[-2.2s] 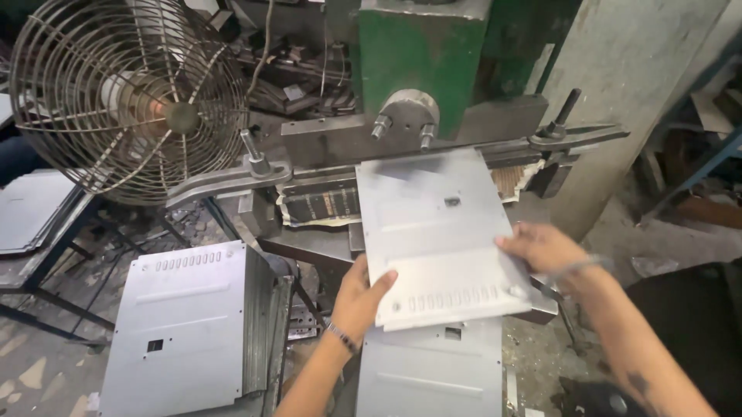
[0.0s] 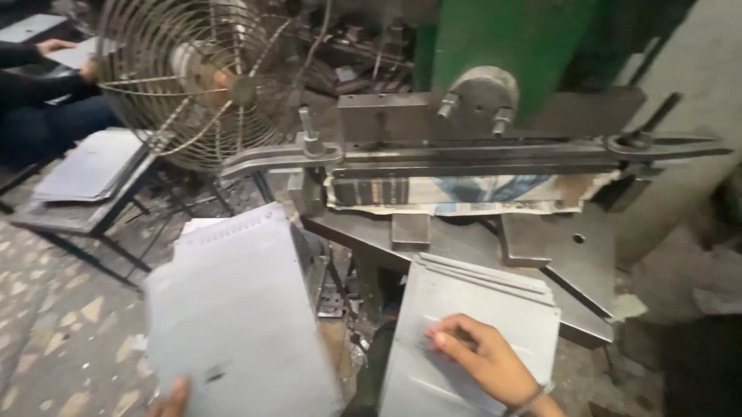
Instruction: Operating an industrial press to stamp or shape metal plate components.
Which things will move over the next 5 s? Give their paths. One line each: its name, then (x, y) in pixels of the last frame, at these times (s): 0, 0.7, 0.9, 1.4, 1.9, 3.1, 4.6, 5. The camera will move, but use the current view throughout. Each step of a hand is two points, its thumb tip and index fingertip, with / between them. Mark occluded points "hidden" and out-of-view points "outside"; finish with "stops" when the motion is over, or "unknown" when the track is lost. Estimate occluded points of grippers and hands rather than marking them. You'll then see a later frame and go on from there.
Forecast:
gray vented metal plate: hidden (519, 231) (525, 230) (535, 233) (516, 346) (527, 231) (525, 395) (525, 395)
gray vented metal plate: hidden (247, 294) (247, 294) (247, 294) (247, 294) (247, 294) (284, 335) (508, 239)
right hand: (446, 334)/(436, 331) (564, 228)/(555, 235) (563, 227)/(556, 235) (571, 225)/(604, 204) (514, 320)/(525, 304) (550, 231)/(541, 240) (497, 344)/(483, 347) (558, 234)/(550, 242)

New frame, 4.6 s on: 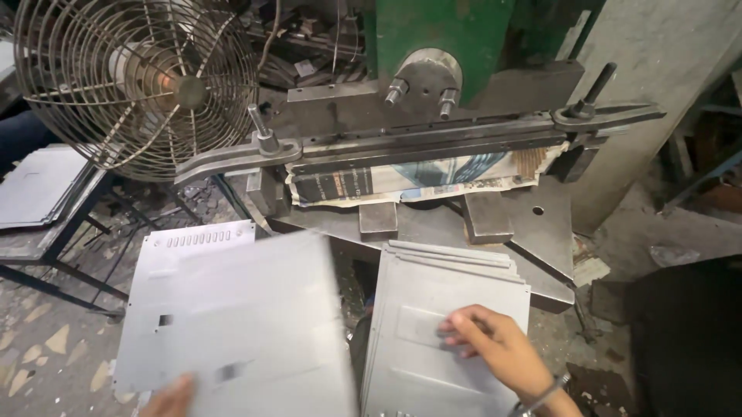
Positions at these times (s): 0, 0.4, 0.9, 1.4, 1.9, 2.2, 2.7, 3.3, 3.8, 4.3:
gray vented metal plate: (257, 342) (448, 213) (456, 206) (454, 209) (442, 289) (436, 273) (447, 207) (449, 206) (452, 205) (451, 225)
left hand: (213, 371)/(213, 366) (389, 221)/(393, 225) (395, 210)/(403, 218) (395, 217)/(403, 222) (350, 291)/(352, 270) (350, 227)/(310, 199) (379, 203)/(379, 205) (383, 201)/(383, 206) (383, 201)/(384, 205) (390, 241)/(383, 223)
right hand: (462, 317)/(450, 322) (507, 204)/(502, 213) (508, 194)/(503, 205) (505, 197)/(502, 206) (476, 264)/(479, 219) (488, 272)/(487, 265) (511, 215)/(498, 221) (514, 212)/(503, 221) (514, 212)/(502, 219) (524, 254)/(527, 260)

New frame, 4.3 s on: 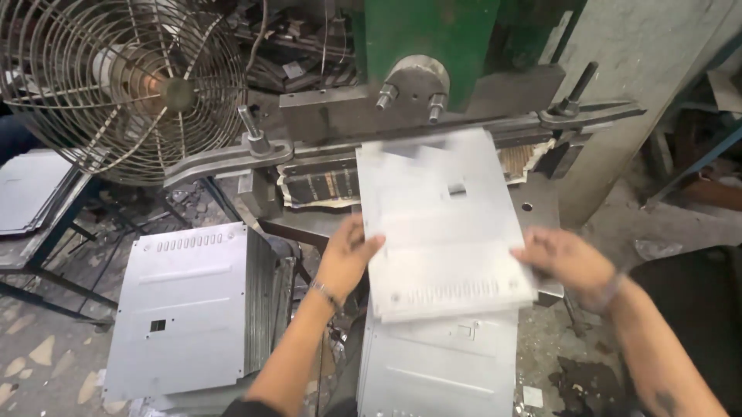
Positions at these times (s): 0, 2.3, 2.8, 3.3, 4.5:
gray vented metal plate: (443, 226) (426, 337) stops
gray vented metal plate: (180, 310) hidden (437, 207) (444, 208) (449, 222)
right hand: (515, 253)/(518, 258) (442, 318)/(428, 319) (501, 208)/(493, 217) (504, 207)/(498, 216) (510, 226)/(501, 225)

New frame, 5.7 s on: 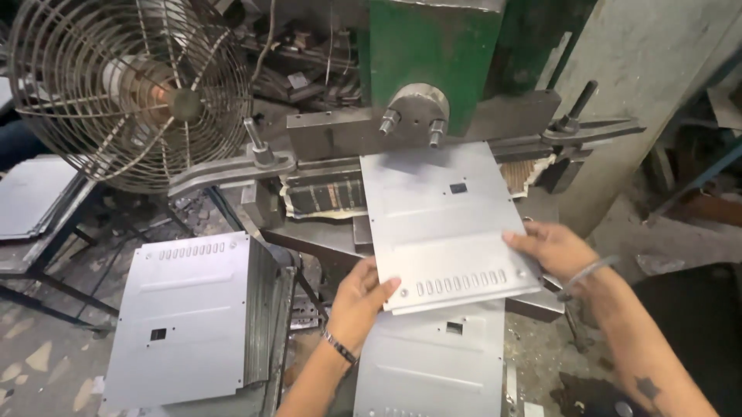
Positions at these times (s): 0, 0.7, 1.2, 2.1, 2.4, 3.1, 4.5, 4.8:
gray vented metal plate: (444, 228) (430, 346) stops
gray vented metal plate: (181, 320) (182, 320) (170, 367) (160, 347) (156, 341) (227, 341) (452, 223) (453, 225)
left hand: (399, 283)/(395, 267) (86, 327)/(73, 340) (30, 392)/(29, 395) unknown
right hand: (509, 236)/(504, 240) (528, 336)/(520, 328) (481, 343)/(475, 338) (443, 365)/(435, 364) (446, 355)/(442, 357) (301, 344)/(315, 326) (507, 209)/(496, 216) (507, 210)/(496, 218)

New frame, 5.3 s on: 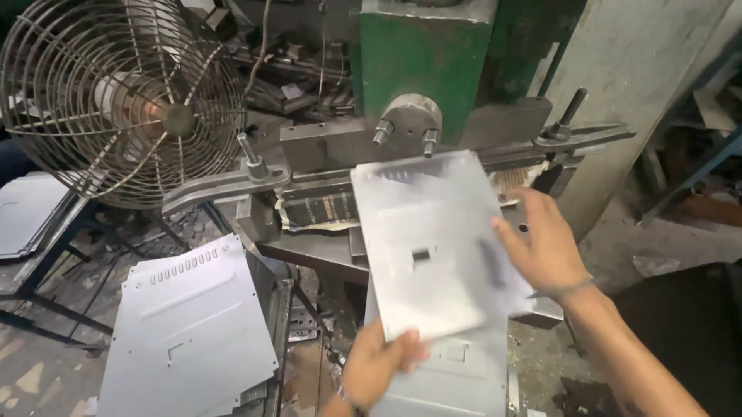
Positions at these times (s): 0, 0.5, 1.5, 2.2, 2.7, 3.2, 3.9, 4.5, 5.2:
gray vented metal plate: (441, 247) (420, 325) (435, 234) (428, 238) (454, 378) stops
gray vented metal plate: (189, 334) (189, 334) (189, 334) (189, 334) (192, 328) (267, 299) (436, 232) (434, 236) (421, 332)
left hand: (405, 318)/(405, 305) (347, 266)/(323, 219) (380, 228)/(390, 229) (376, 259)/(373, 251) (175, 336)/(130, 349) unknown
right hand: (494, 226)/(515, 195) (460, 304)/(458, 292) (484, 219)/(475, 229) (498, 248)/(495, 248) (517, 297)/(509, 300) (451, 318)/(435, 327) (487, 225)/(482, 235) (485, 227)/(481, 236) (443, 323)/(456, 305)

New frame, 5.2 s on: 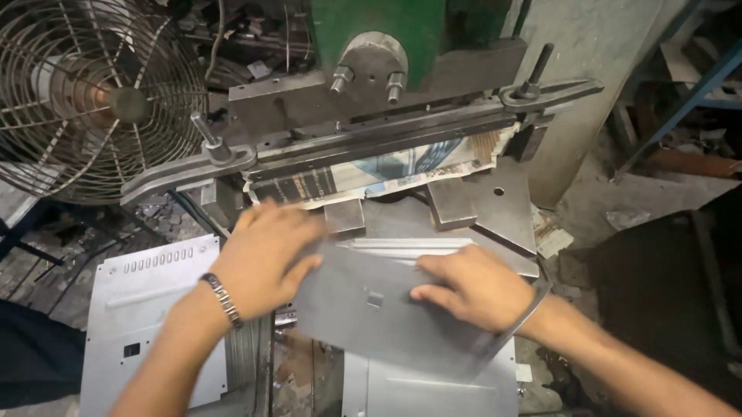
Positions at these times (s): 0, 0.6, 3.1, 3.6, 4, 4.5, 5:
gray vented metal plate: (400, 307) (412, 207) (441, 353) stops
gray vented metal plate: (151, 319) (151, 319) hidden hidden hidden (408, 214) (413, 209)
left hand: (318, 266)/(318, 234) (342, 195)/(350, 213) unknown
right hand: (426, 296)/(438, 277) (459, 179)/(459, 191) (442, 342)/(430, 344) (450, 350)/(441, 355) (433, 316)/(414, 321) (462, 187)/(466, 192) (462, 184)/(464, 188)

